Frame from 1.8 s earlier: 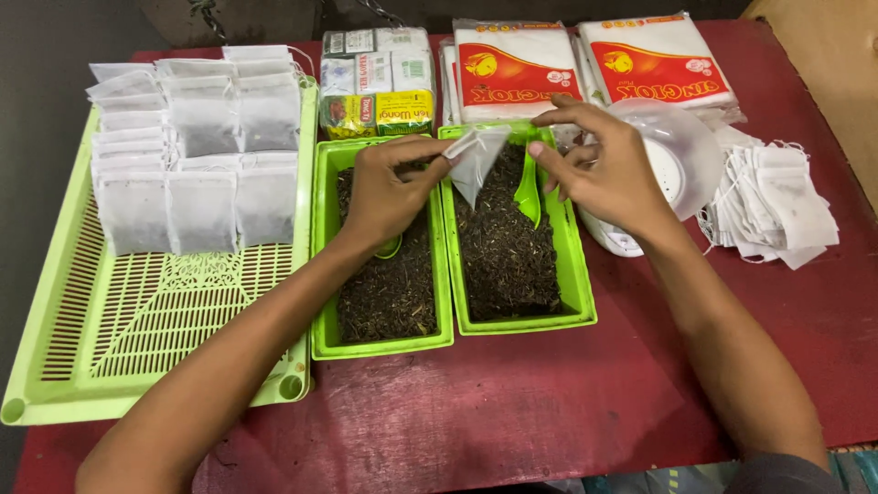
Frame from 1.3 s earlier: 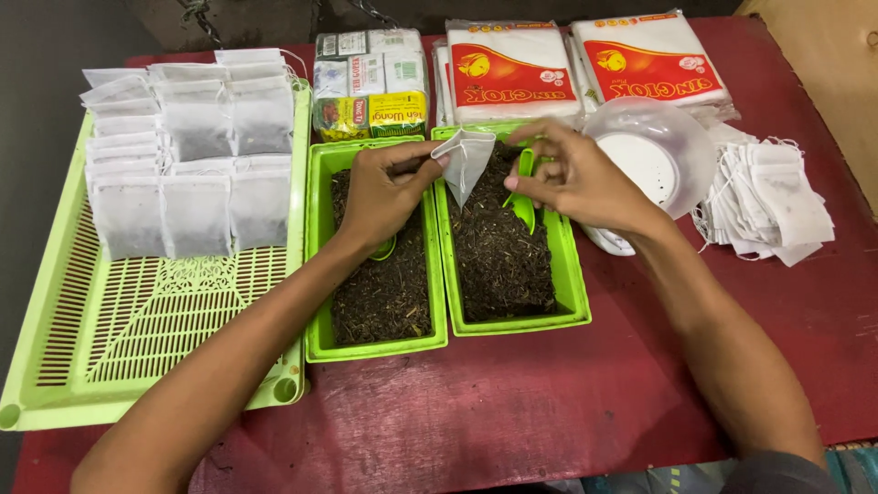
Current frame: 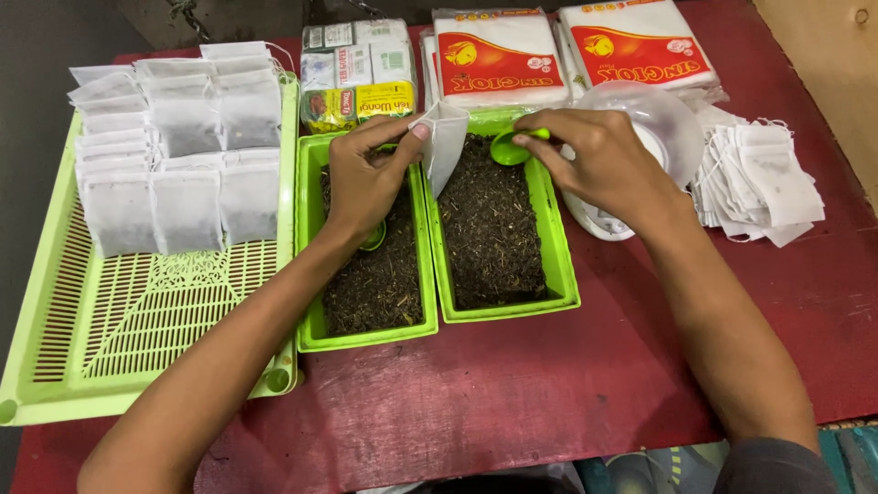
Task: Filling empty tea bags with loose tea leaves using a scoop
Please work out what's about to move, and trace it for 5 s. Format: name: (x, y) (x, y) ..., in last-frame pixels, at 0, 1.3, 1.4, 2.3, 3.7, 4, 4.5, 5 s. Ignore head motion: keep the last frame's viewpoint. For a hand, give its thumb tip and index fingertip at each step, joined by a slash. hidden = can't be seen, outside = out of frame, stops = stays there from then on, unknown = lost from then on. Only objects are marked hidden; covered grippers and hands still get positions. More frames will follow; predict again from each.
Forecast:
white drawstring tea bag: (442, 145) (439, 148) (438, 147) (439, 150) (449, 149) (453, 151) (462, 158) (475, 164)
green plastic scoop: (517, 144) (522, 161) (518, 198) (504, 153) (531, 163) (524, 159) (551, 124) (573, 102)
left hand: (425, 129)/(426, 113) (420, 129)/(420, 117) (421, 130)/(421, 118) (421, 130)/(421, 123) (432, 139)/(429, 132) (437, 142)/(431, 132) (446, 149)/(444, 142) (460, 160)/(455, 145)
right hand: (521, 140)/(512, 134) (526, 127)/(540, 144) (517, 159)/(537, 176) (513, 117)/(519, 132) (531, 151)/(556, 150) (522, 152)/(547, 149) (570, 107)/(573, 104) (594, 84)/(609, 77)

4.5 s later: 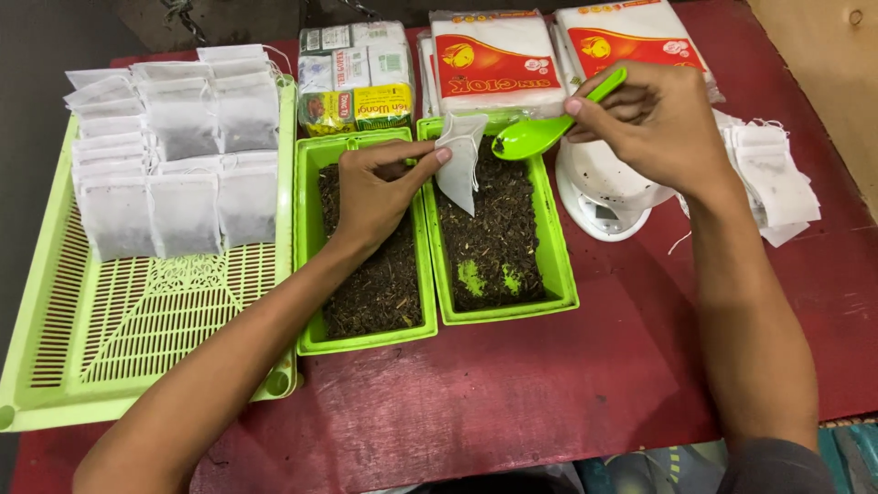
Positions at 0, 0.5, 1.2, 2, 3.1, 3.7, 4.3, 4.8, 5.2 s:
white drawstring tea bag: (460, 161) (473, 166) (475, 175) (468, 164) (464, 164) (464, 167) (469, 176) (459, 162) (455, 167)
green plastic scoop: (549, 126) (570, 105) (555, 120) (563, 98) (517, 171) (556, 116) (537, 120) (542, 96) (525, 139)
left hand: (445, 152)/(442, 144) (458, 162)/(453, 147) (462, 169)/(460, 158) (452, 157)/(447, 146) (445, 151)/(443, 144) (447, 156)/(444, 143) (452, 161)/(450, 145) (439, 149)/(438, 136) (440, 144)/(452, 137)
right hand: (567, 109)/(570, 106) (591, 86)/(605, 79) (567, 116)/(583, 98) (574, 106)/(583, 86) (525, 160)/(534, 153) (567, 100)/(572, 93) (549, 133)/(569, 108) (555, 109)/(560, 92) (513, 148)/(512, 139)

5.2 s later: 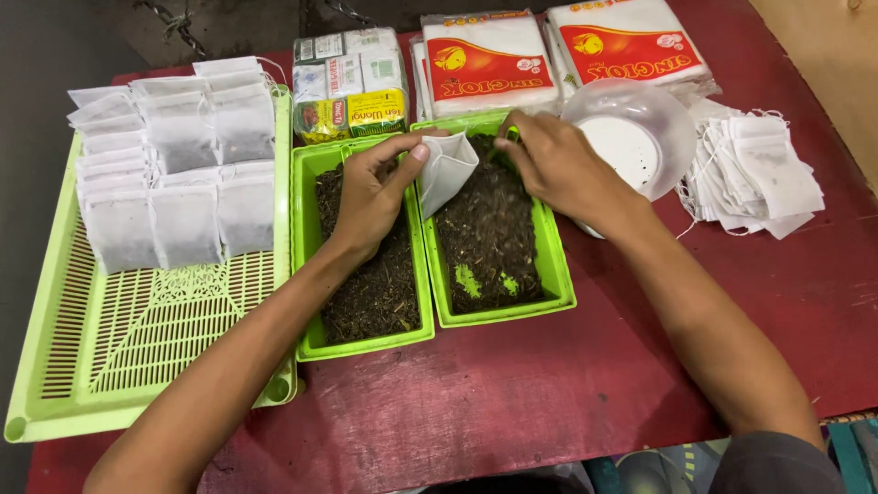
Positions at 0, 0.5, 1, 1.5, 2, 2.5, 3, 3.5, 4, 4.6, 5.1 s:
white drawstring tea bag: (446, 170) (447, 177) (443, 176) (448, 143) (444, 141) (457, 128) (454, 137) (436, 128) (450, 148) (456, 136) (444, 134)
green plastic scoop: (513, 140) (502, 177) (502, 177) hidden hidden hidden hidden hidden hidden hidden hidden
left hand: (429, 147)/(441, 140) (431, 155)/(449, 148) (428, 155)/(449, 140) (463, 183)/(462, 171) (459, 172)/(456, 163) (465, 176)/(467, 161) (461, 181)/(462, 173) (452, 170)/(447, 168) (458, 177)/(456, 158) (461, 185)/(459, 169) (458, 175)/(458, 181)
right hand: (505, 149)/(504, 140) (501, 164)/(489, 109) (473, 195)/(458, 178) (477, 175)/(468, 159) (471, 185)/(465, 161) (476, 172)/(474, 148) (474, 171)/(467, 147) (473, 170)/(462, 144) (468, 188)/(469, 152) (477, 175)/(466, 146) (478, 173)/(466, 153)

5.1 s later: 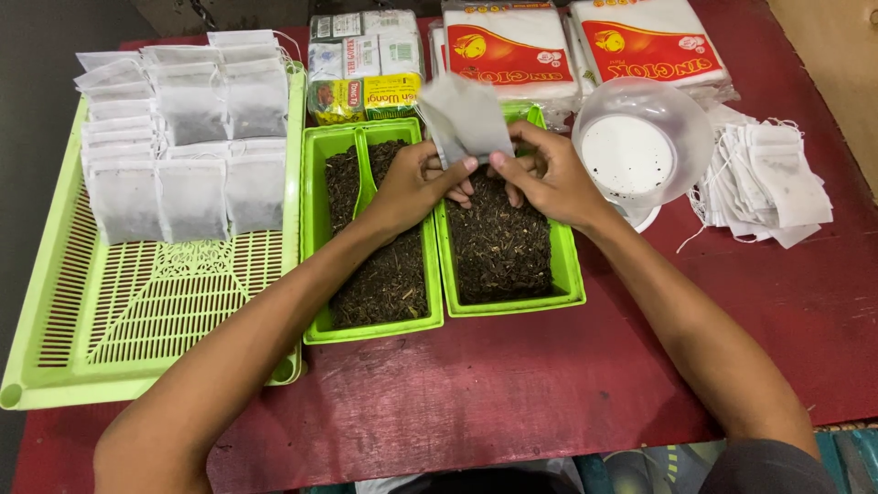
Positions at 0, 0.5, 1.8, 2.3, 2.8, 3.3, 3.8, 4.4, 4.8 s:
white drawstring tea bag: (465, 121) (479, 140) (485, 134) (477, 128) (478, 140) (474, 127) (481, 130) (486, 158) (479, 161)
left hand: (478, 163)/(475, 169) (477, 173)/(474, 140) (476, 171)/(470, 140) (477, 173)/(476, 152) (472, 181)/(471, 161) (477, 165)/(474, 147) (482, 170)/(473, 142) (481, 180)/(471, 132) (471, 170)/(469, 139)

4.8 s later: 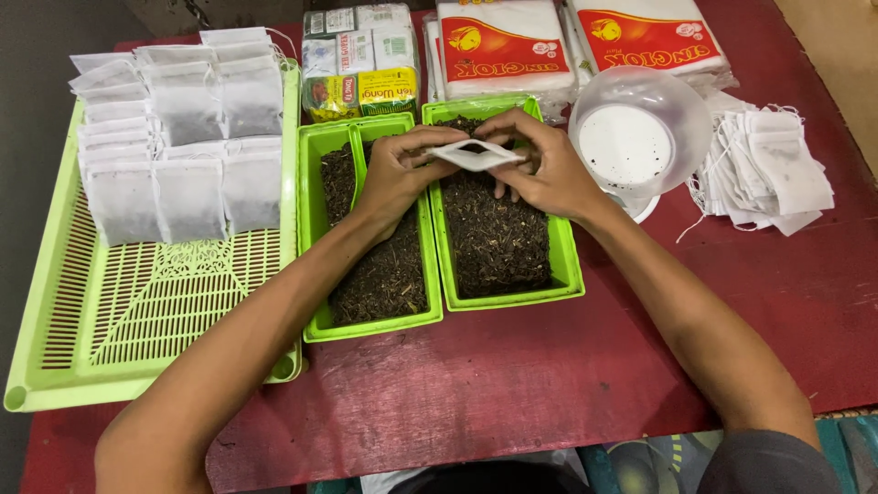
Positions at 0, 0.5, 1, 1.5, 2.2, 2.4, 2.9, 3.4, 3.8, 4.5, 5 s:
white drawstring tea bag: (475, 155) (474, 168) (464, 163) (488, 166) (488, 135) (495, 131) (479, 154) (486, 156) (462, 142) stops
green plastic scoop: hidden hidden hidden hidden hidden hidden hidden hidden (519, 147) (522, 139) (529, 129)
left hand: (467, 164)/(465, 132) (458, 160)/(465, 133) (460, 166)/(458, 134) (474, 172)/(467, 132) (465, 147)/(469, 143) (468, 155)/(450, 109) (461, 149)/(458, 137) (463, 149)/(460, 138) (444, 133)/(449, 118) (443, 131)/(447, 119) (439, 133)/(447, 130)
right hand: (491, 169)/(481, 134) (493, 168)/(477, 136) (492, 171)/(474, 152) (493, 168)/(488, 149) (494, 146)/(482, 133) (498, 146)/(506, 141) (490, 174)/(501, 119) (511, 134)/(506, 106) (505, 144)/(514, 93) (532, 131)/(526, 118) (538, 114)/(540, 108)

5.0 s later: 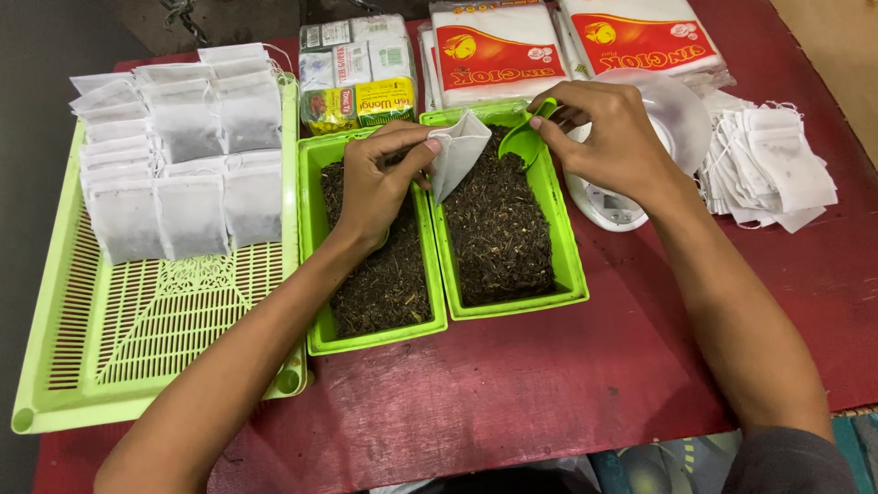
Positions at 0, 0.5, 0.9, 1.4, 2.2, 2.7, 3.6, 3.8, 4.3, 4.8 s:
white drawstring tea bag: (457, 152) (457, 153) (459, 155) (463, 155) (470, 166) (469, 172) (452, 153) stops
green plastic scoop: (527, 137) (529, 136) (529, 134) (537, 119) (545, 89) (527, 105) (531, 129) (526, 134) (519, 137) (515, 139)
left hand: (437, 145)/(445, 141) (437, 146)/(445, 146) (438, 147)/(446, 145) (446, 148)/(450, 137) (457, 155)/(457, 139) (453, 153)/(454, 137) (432, 135)/(432, 119) stops
right hand: (536, 122)/(538, 116) (541, 115)/(544, 120) (542, 114)/(548, 115) (556, 96)/(577, 107) (576, 70)/(598, 59) (550, 101)/(566, 92) (543, 110)/(557, 108) (536, 121)/(547, 112) (526, 127)/(539, 120) (522, 128)/(534, 117)

